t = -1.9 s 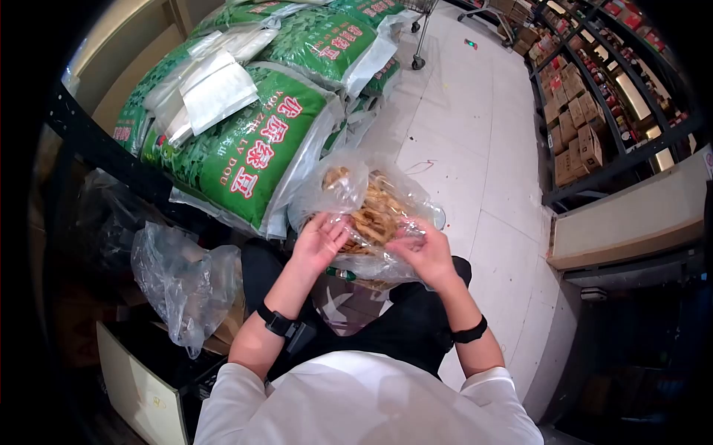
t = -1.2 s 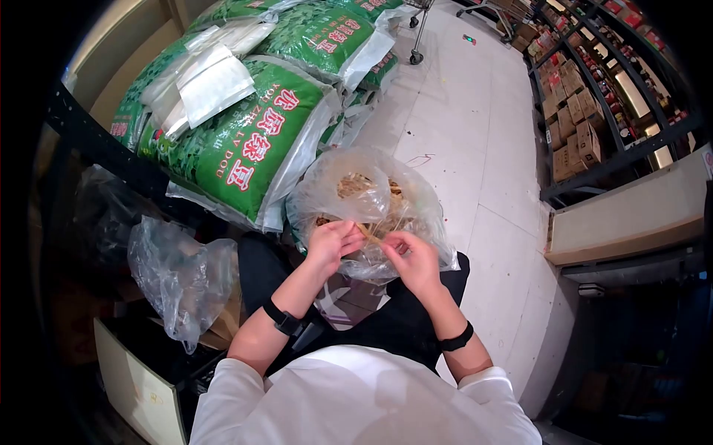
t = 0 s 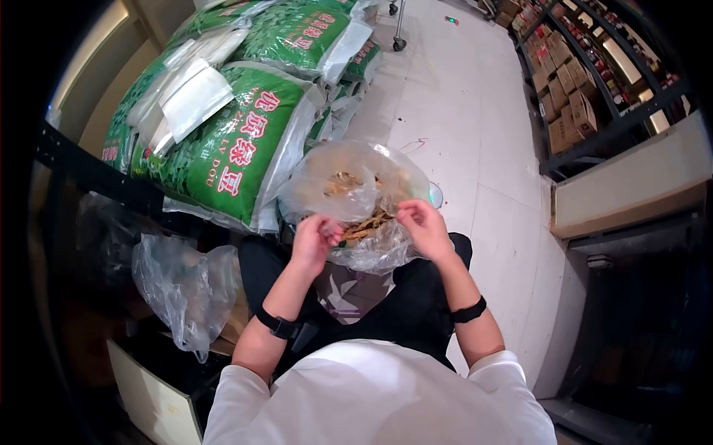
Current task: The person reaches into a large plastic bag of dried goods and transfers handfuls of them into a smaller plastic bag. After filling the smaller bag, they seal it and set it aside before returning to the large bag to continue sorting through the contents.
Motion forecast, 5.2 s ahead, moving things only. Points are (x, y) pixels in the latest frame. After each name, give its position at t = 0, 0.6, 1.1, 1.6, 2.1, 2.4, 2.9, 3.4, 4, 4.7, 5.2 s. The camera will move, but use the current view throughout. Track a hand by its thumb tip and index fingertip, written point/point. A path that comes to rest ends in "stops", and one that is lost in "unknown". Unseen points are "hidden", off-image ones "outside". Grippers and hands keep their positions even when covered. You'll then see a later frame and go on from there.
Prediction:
small clear plastic bag: (354, 228) (312, 200) (318, 196) (362, 211) (363, 205) (361, 209) (362, 201) (359, 194) (369, 203) (357, 192) (351, 180)
handful of dried brown strips: hidden hidden hidden hidden hidden (388, 186) (394, 194) (417, 170) (400, 187) (421, 170) (404, 193)
left hand: (324, 213)/(335, 218) (295, 193)/(309, 192) (315, 182)/(326, 180) (359, 205)/(360, 220) (361, 240)/(350, 206) (374, 245)/(374, 166) (366, 215)/(369, 168) (371, 213)/(368, 169) (378, 225)/(368, 170) (369, 209)/(355, 167) (363, 195)/(339, 164)
right hand: (404, 207)/(401, 202) (367, 220)/(372, 188) (359, 234)/(367, 182) (372, 233)/(377, 198) (396, 209)/(392, 183) (393, 198)/(387, 175) (394, 196)/(395, 171) (413, 169)/(421, 153) (392, 179)/(391, 171) (412, 166)/(416, 163) (404, 194)/(407, 185)

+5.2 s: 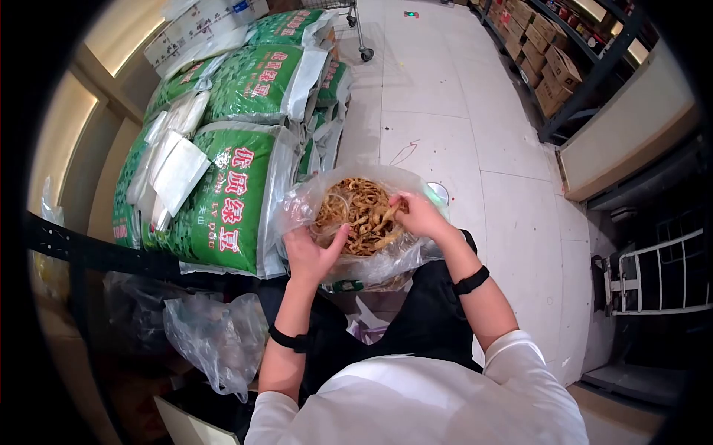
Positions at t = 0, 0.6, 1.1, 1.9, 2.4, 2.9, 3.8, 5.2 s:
small clear plastic bag: (328, 216) (333, 221) (332, 220) (343, 224) (357, 226) (360, 234) (363, 235) (356, 234)
handful of dried brown strips: (391, 210) (388, 221) (390, 222) (398, 198) (388, 210) (385, 220) (376, 225) (360, 229)
left hand: (343, 227)/(313, 204) (352, 232)/(318, 208) (350, 231)/(321, 201) (358, 240)/(332, 207) (373, 239)/(345, 193) (373, 248)/(351, 205) (375, 253)/(354, 210) (370, 249)/(345, 202)
right hand: (391, 211)/(392, 201) (394, 232)/(383, 210) (399, 244)/(384, 198) (398, 205)/(399, 190) (392, 212)/(388, 199) (394, 223)/(393, 213) (390, 226)/(391, 217) (365, 210)/(371, 186)

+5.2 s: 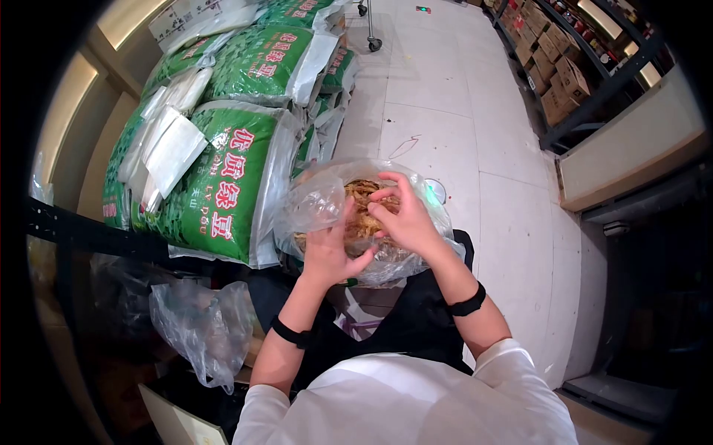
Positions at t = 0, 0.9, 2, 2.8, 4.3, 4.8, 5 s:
small clear plastic bag: (359, 230) (351, 227) (334, 220) (354, 228) (336, 308) (333, 308) (330, 310)
handful of dried brown strips: (363, 225) (353, 227) (336, 217) (354, 226) (330, 307) (327, 308) (324, 309)
left hand: (372, 246)/(350, 195) (362, 248)/(349, 204) (349, 246)/(310, 194) (344, 260)/(323, 210) (277, 290)/(304, 280) (295, 302)/(307, 288) (291, 300)/(303, 289)
right hand: (371, 206)/(377, 181) (355, 211)/(355, 201) (375, 194)/(374, 166) (392, 230)/(402, 214) (394, 303)/(376, 294) (351, 310)/(358, 294) (350, 311)/(354, 291)

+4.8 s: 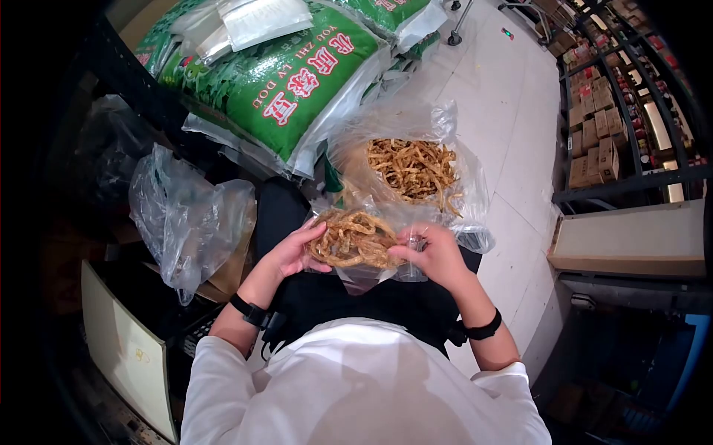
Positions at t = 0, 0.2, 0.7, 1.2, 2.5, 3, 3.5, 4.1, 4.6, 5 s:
small clear plastic bag: (363, 244) (360, 244) (358, 260) (357, 244) (330, 228) (318, 226) (312, 208) (304, 218) (306, 213) (312, 213)
handful of dried brown strips: (356, 241) (353, 241) (349, 256) (346, 235) (331, 227) (319, 226) (311, 207) (296, 216) (299, 212) (306, 211)
crumpled clear bag with green print: (189, 218) (189, 218) (189, 218) (189, 218) (189, 218) (189, 218) (189, 218) (204, 223) (211, 189) (202, 198)
brown cardboard box: (226, 269) (226, 269) (226, 269) (226, 269) (226, 269) (226, 269) (226, 269) (201, 264) (197, 225) (188, 233)
left hand: (320, 222)/(333, 215) (315, 220)/(327, 215) (325, 221)/(340, 224) (295, 196)/(327, 203) (300, 196)/(310, 199) (304, 201)/(309, 203) (302, 197)/(303, 198) (228, 278)/(205, 284) (217, 259)/(195, 244) (205, 265)/(194, 253)
right hand: (392, 250)/(403, 237) (393, 251)/(403, 232) (388, 290)/(368, 249) (385, 266)/(376, 235) (356, 258)/(351, 212) (344, 259)/(337, 213) (332, 247)/(334, 201) (326, 255)/(323, 205) (334, 253)/(331, 208) unknown

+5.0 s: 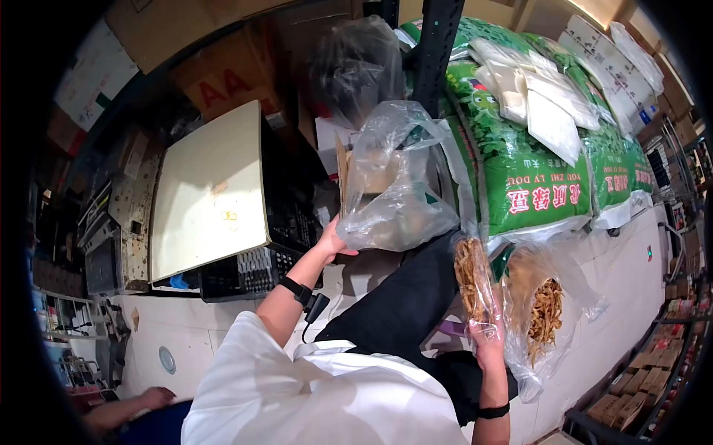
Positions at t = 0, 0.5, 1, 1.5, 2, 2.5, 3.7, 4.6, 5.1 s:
small clear plastic bag: (480, 285) (486, 290) (493, 297) (495, 301) (503, 300) (505, 304) (449, 360) (469, 347) (488, 341)
handful of dried brown strips: (477, 279) (484, 285) (492, 293) (494, 298) (503, 296) (504, 300) (449, 360) (465, 342) (486, 338)
crumpled clear bag with green print: (396, 181) (390, 176) (380, 181) (350, 194) (373, 184) (405, 184) (403, 195) stops
brown cardboard box: (373, 195) (364, 212) (362, 215) (348, 217) (364, 210) (387, 227) (389, 250) stops
left hand: (358, 227)/(354, 208) (338, 219)/(342, 206) (337, 219)/(338, 212) (323, 241)/(322, 235) (332, 217)/(330, 212) (367, 191)/(362, 167) (440, 374)/(464, 362) (454, 353)/(490, 330) (466, 351)/(510, 313)

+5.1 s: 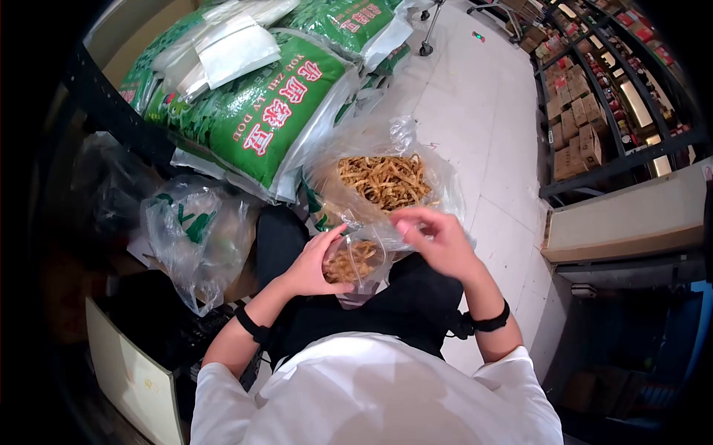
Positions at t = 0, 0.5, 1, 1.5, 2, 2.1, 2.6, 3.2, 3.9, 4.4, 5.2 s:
small clear plastic bag: (354, 263) (375, 221) (333, 212) (176, 387) (222, 358) (221, 364) (130, 357) (209, 304) (547, 121) (443, 203) (406, 189)
handful of dried brown strips: (350, 263) (371, 220) (333, 212) (176, 388) (220, 358) (219, 362) (130, 360) (209, 307) (550, 118) (443, 203) (401, 188)
left hand: (349, 288)/(346, 223) (408, 251)/(358, 167) (368, 229)/(315, 175) (198, 399)/(122, 354) (244, 383)/(198, 327) (236, 384)/(204, 344) (140, 397)/(117, 354) (349, 91)/(359, 1) (555, 160)/(561, 105) (429, 222)/(453, 172) (389, 209)/(401, 161)
right hand: (401, 225)/(395, 215) (387, 213)/(394, 167) (400, 207)/(406, 178) (459, 246)/(462, 225) (432, 364)/(428, 363) (415, 399)/(409, 398) (416, 441)/outside (430, 402)/(438, 408) (460, 238)/(459, 237) (415, 205)/(413, 186) (393, 208)/(400, 174)

